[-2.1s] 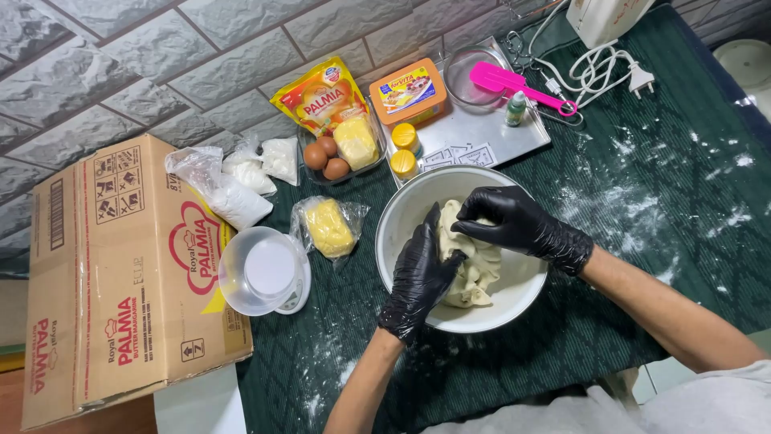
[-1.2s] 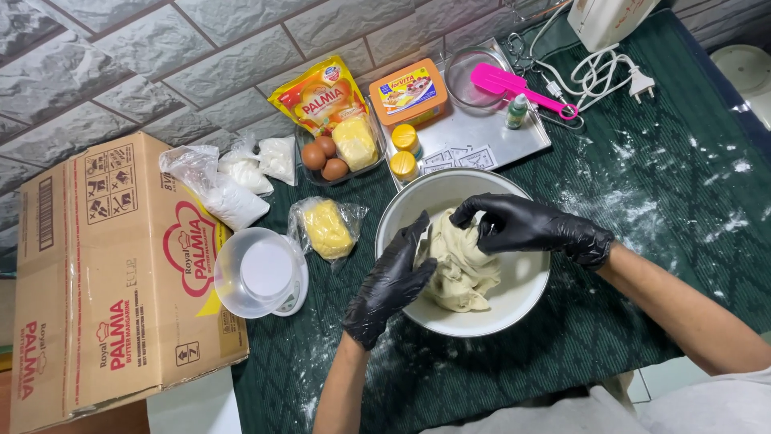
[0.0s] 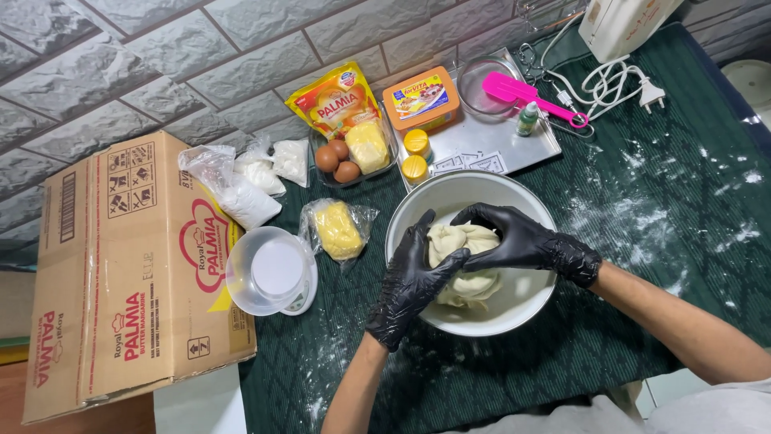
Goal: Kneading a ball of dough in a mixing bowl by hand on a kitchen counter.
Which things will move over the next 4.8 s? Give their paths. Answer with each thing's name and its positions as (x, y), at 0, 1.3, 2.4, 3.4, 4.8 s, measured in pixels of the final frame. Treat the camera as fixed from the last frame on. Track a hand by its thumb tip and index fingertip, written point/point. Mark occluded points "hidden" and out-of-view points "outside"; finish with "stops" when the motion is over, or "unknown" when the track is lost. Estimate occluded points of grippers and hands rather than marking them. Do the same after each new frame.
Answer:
pale ball of dough: (465, 262) (467, 246) (475, 237) (472, 233) (461, 232)
left hand: (478, 254)/(441, 212) (477, 268)/(444, 203) (456, 225)/(444, 183) (477, 282)/(443, 192) (467, 275)/(424, 221)
right hand: (457, 265)/(451, 220) (460, 248)/(471, 199) (472, 218)/(460, 190) (497, 297)/(469, 194) (482, 275)/(488, 203)

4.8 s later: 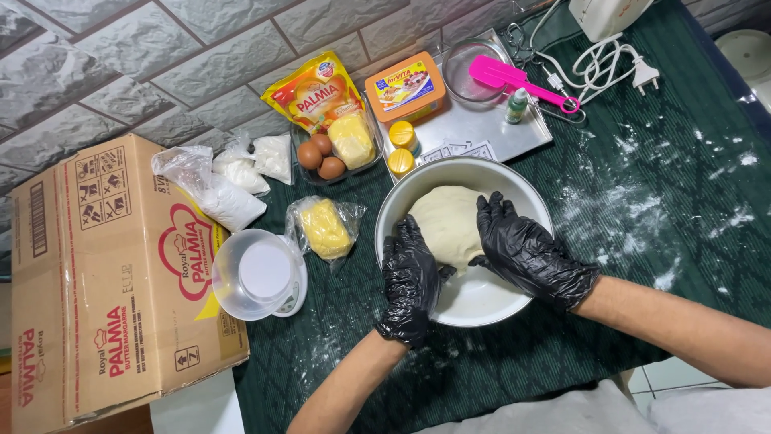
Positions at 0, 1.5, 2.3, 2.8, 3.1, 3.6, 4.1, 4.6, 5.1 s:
pale ball of dough: (449, 228) (448, 225) (450, 228) (451, 223) (468, 241) (465, 257) (470, 260) (466, 257) (461, 238)
left hand: (457, 272)/(411, 218) (443, 249)/(429, 207) (406, 254)/(399, 222) (431, 252)/(413, 234) (451, 256)/(425, 244) (463, 286)/(424, 265) (462, 247)/(433, 232) (454, 234)/(433, 223) (433, 224)/(421, 220)
right hand: (472, 271)/(476, 197) (474, 236)/(472, 215) (482, 275)/(473, 187) (456, 254)/(461, 191) (454, 216)/(462, 205) (455, 278)/(462, 220) (453, 225)/(463, 214) (464, 236)/(446, 194) (477, 226)/(449, 192)

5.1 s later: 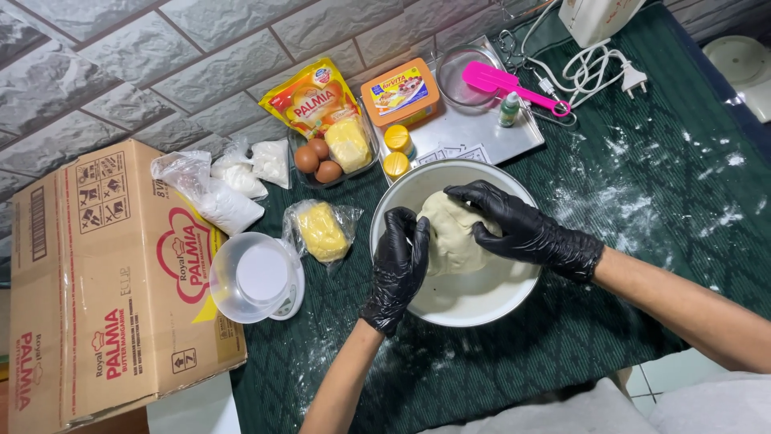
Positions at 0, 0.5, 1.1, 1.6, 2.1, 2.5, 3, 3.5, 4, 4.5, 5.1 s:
pale ball of dough: (457, 235) (467, 264) (465, 265) (455, 241) (462, 251) (460, 253) (461, 263) (462, 263) (464, 262) (466, 263) (459, 257)
left hand: (429, 221)/(418, 218) (450, 249)/(432, 241) (468, 246)/(439, 244) (444, 239)/(429, 234) (449, 256)/(432, 218) (435, 264)/(439, 239) (454, 286)/(449, 286) (467, 285)/(423, 228) (476, 309)/(434, 233) (466, 296)/(434, 237) (462, 284)/(431, 231)
right hand: (473, 223)/(445, 191) (457, 280)/(453, 224) (436, 281)/(447, 212) (461, 251)/(456, 199) (464, 265)/(464, 236) (479, 243)/(472, 225) (489, 277)/(479, 274) (473, 291)/(460, 208) (450, 249)/(468, 246) (486, 288)/(461, 227) (478, 272)/(459, 227)

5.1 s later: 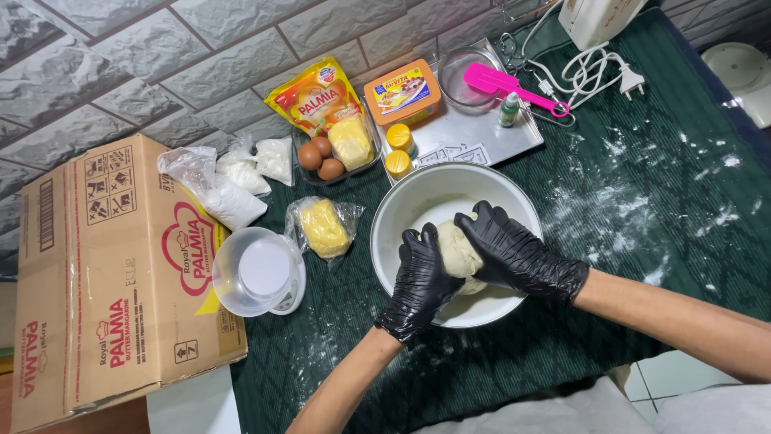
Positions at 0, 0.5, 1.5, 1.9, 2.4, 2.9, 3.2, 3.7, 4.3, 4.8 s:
pale ball of dough: (459, 253) (450, 221) (460, 257) (445, 226) (446, 223) (448, 227) (446, 225) (445, 222) (451, 224) (447, 231)
left hand: (462, 280)/(432, 227) (456, 260)/(417, 205) (455, 297)/(433, 229) (442, 263)/(420, 205) (440, 263)/(424, 189) (441, 278)/(424, 205) (421, 256)/(422, 202) (449, 255)/(411, 205) (449, 239)/(419, 197) (451, 269)/(404, 216)
right hand: (477, 268)/(460, 224) (471, 241)/(456, 198) (485, 281)/(460, 214) (471, 269)/(442, 200) (452, 279)/(424, 185) (475, 222)/(438, 190) (470, 218)/(445, 174) (456, 248)/(456, 185) (463, 259)/(466, 192) (464, 277)/(468, 195)

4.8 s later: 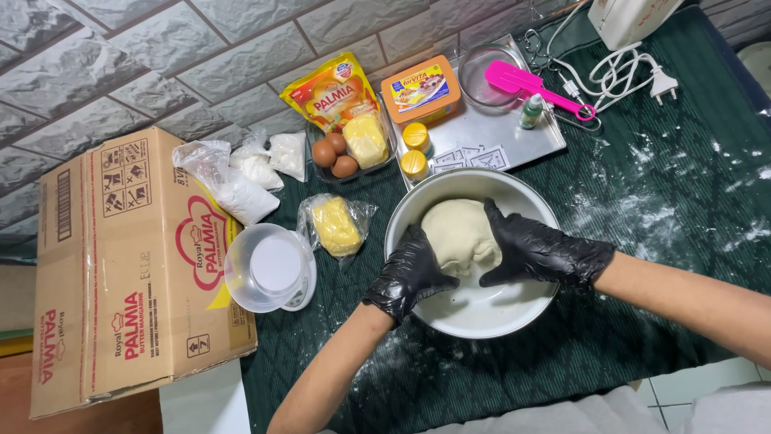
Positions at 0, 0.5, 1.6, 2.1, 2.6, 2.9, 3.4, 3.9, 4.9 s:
pale ball of dough: (461, 237) (464, 237) (464, 228) (462, 233) (473, 255) (473, 257) (475, 259) (467, 256) (472, 242)
left hand: (464, 277)/(417, 220) (485, 280)/(424, 228) (448, 220)/(438, 217) (433, 217)/(442, 223) (426, 248)/(425, 246) (448, 258)/(447, 224) (467, 312)/(454, 228) (466, 310)/(438, 225) (436, 236)/(478, 243)
right hand: (477, 286)/(484, 202) (445, 245)/(483, 211) (463, 228)/(467, 212) (468, 215)/(474, 225) (481, 216)/(462, 219) (473, 224)/(472, 201) (506, 270)/(473, 222) (486, 272)/(476, 214) (480, 240)/(459, 202)

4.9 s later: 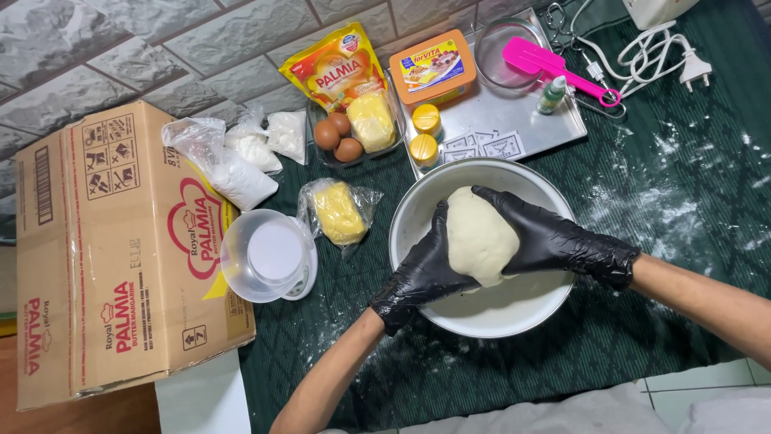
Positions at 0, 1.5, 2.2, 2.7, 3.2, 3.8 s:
left hand: (440, 228)/(484, 237) (459, 301)/(448, 209) (454, 285)/(438, 213) (552, 223)/(512, 206) (476, 262)/(447, 199) (471, 249)/(453, 194)
right hand: (491, 237)/(468, 195) (491, 281)/(454, 201) (522, 282)/(489, 194) (469, 193)/(486, 219) (426, 177)/(445, 174) (448, 204)/(447, 175)

